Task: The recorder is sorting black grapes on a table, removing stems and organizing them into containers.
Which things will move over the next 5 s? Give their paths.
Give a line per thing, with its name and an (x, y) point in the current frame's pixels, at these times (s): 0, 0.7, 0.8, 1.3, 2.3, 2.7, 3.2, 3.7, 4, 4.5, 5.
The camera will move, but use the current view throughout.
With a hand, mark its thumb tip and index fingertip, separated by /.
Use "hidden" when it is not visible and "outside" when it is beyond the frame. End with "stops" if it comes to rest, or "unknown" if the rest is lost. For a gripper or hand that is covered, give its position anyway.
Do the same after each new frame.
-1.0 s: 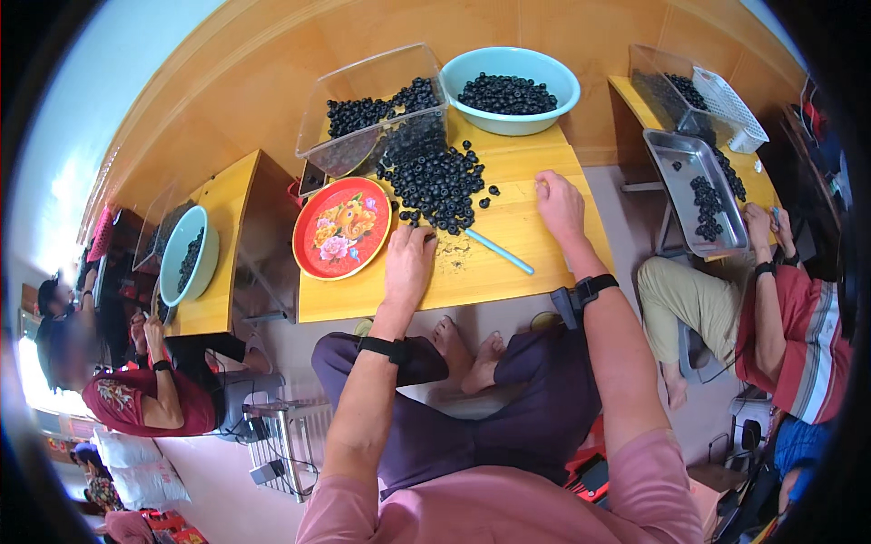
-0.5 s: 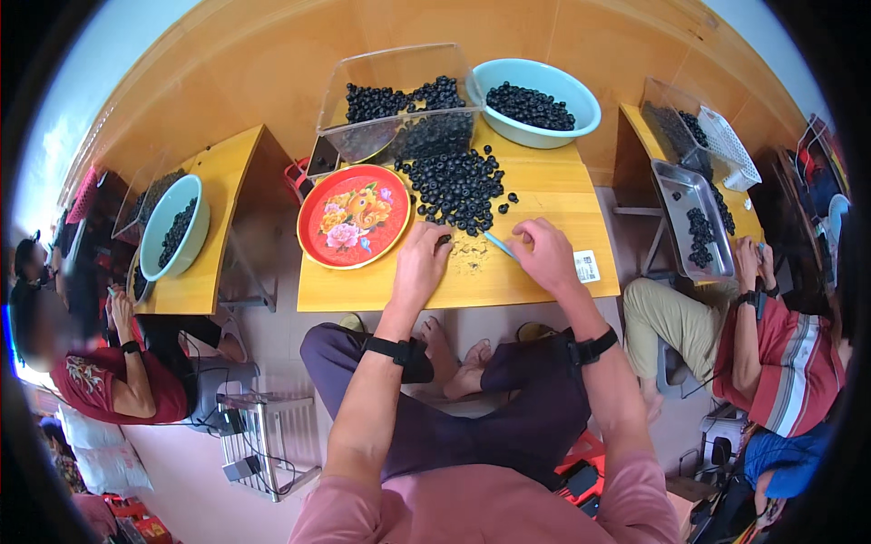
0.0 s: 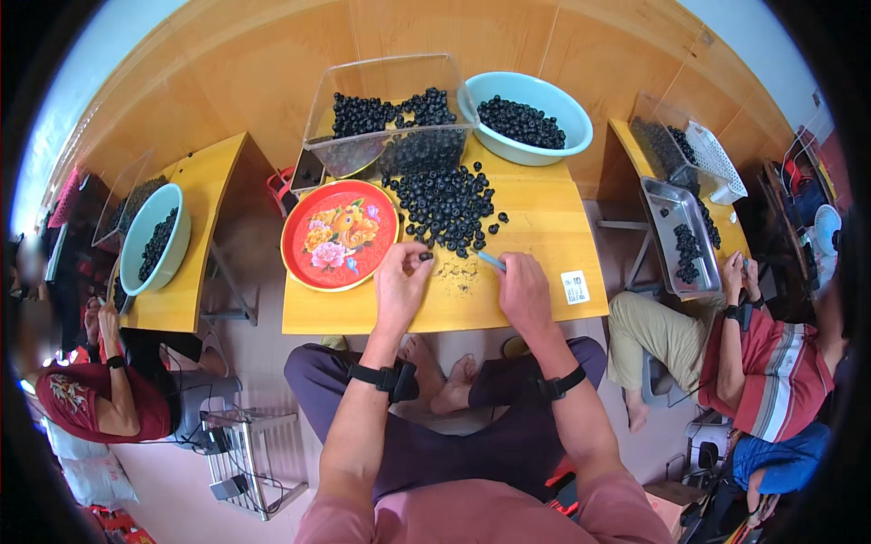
light blue handled tool: (501, 267) (500, 250) (501, 250) (501, 255) (490, 262) (492, 265) (494, 260) (486, 262) (483, 267) (474, 274) (467, 280)
black grape: (425, 256) (422, 244) (422, 243) (427, 248) (429, 258) (430, 261) (427, 257) (431, 260) (434, 264) (446, 270) (447, 270)
left hand: (430, 263)/(426, 252) (428, 248)/(422, 239) (427, 247)/(422, 238) (432, 255)/(431, 245) (432, 264)/(430, 253) (432, 266)/(430, 255) (427, 264)/(425, 255) (437, 266)/(434, 258) (437, 270)/(435, 261) (449, 275)/(440, 261) (449, 276)/(439, 257)
right hand: (497, 271)/(504, 261) (504, 258)/(505, 245) (503, 256)/(505, 244) (503, 260)/(506, 251) (497, 271)/(500, 260) (499, 274)/(502, 263) (501, 270)/(504, 260) (488, 269)/(491, 256) (488, 272)/(489, 259) (483, 278)/(481, 265) (479, 287)/(474, 270)

